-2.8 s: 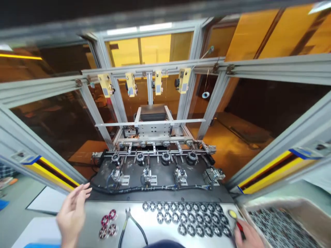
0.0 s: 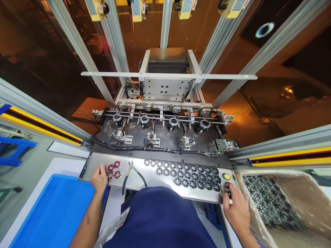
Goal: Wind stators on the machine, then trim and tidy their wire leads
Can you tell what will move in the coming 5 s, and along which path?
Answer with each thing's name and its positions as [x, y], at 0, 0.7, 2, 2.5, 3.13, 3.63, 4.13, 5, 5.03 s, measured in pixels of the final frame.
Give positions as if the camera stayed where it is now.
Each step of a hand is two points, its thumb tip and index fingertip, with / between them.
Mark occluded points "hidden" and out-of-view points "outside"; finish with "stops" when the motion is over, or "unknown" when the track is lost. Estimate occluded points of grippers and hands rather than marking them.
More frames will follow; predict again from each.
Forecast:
left hand: [102, 164]/[105, 166] [103, 164]/[106, 166] [105, 132]/[106, 129] [118, 125]/[120, 118] [117, 128]/[118, 118] [119, 122]/[118, 115] [143, 127]/[147, 119] [141, 131]/[146, 120] [141, 131]/[146, 119]
right hand: [225, 194]/[226, 182] [231, 192]/[226, 185] [121, 118]/[124, 117] [116, 111]/[119, 111] [151, 118]/[153, 119] [146, 119]/[149, 117] [145, 112]/[147, 111] [182, 114]/[184, 116] [185, 114]/[187, 117]

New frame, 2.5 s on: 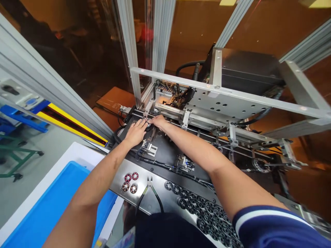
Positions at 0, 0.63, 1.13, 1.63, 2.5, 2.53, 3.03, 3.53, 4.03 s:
left hand: [144, 130]/[148, 123] [143, 134]/[147, 122] [156, 137]/[155, 126] [174, 142]/[181, 134] [170, 147]/[180, 134] [170, 146]/[180, 134] [205, 161]/[207, 149] [214, 161]/[224, 150] [209, 163]/[223, 150]
right hand: [146, 114]/[148, 114] [189, 136]/[191, 138] [180, 133]/[182, 131] [180, 124]/[181, 122] [239, 147]/[238, 149] [243, 148]/[242, 151] [220, 146]/[222, 147] [219, 137]/[221, 135] [223, 142]/[225, 144]

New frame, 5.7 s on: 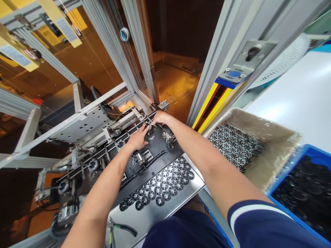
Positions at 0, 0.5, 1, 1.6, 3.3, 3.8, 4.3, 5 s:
left hand: [146, 143]/[150, 125] [146, 143]/[149, 125] [146, 143]/[150, 124] [146, 144]/[151, 128] outside outside outside outside
right hand: [150, 121]/[153, 121] [150, 121]/[152, 121] [149, 118]/[152, 117] [147, 116]/[149, 113] unknown

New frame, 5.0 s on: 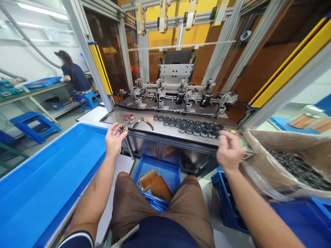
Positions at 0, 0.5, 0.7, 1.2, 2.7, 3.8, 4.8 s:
copper-wound stator: [122, 129] [160, 168] [160, 168] [161, 169] [161, 160] [162, 171] [159, 168]
left hand: [127, 130]/[118, 122] [160, 175]/[158, 156] [164, 176]/[157, 153] [161, 174]/[157, 153] [162, 166]/[156, 145] [165, 176]/[164, 161] [165, 173]/[162, 158]
right hand: [221, 135]/[219, 133] [164, 168]/[167, 175] [169, 171]/[173, 179] [165, 177]/[166, 181] [170, 163]/[173, 162] [167, 164]/[170, 171] [167, 167]/[168, 169]

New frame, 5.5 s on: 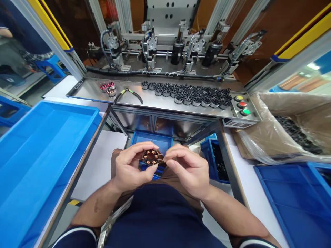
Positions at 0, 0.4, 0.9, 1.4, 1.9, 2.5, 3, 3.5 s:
copper-wound stator: [151, 157] [151, 158] [150, 159] [155, 162] [154, 158] [157, 158] [160, 155] [160, 162]
left hand: [156, 162]/[154, 146] [156, 165]/[157, 148] [156, 164]/[155, 148] [161, 171]/[162, 155] [164, 168]/[156, 147] [160, 171]/[161, 147] [146, 164]/[152, 152] [157, 165]/[161, 162]
right hand: [166, 157]/[166, 161] [163, 157]/[161, 163] [161, 166]/[162, 168] [159, 174]/[158, 170] [167, 164]/[163, 165] [168, 157]/[166, 162] [172, 150]/[170, 158] [170, 162]/[168, 167]

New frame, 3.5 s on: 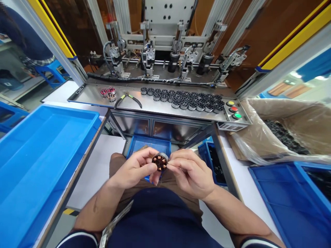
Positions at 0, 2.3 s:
copper-wound stator: [160, 162] [148, 152]
left hand: [157, 164]/[161, 162] [149, 153]/[148, 145]
right hand: [169, 162]/[168, 166] [196, 146]/[204, 119]

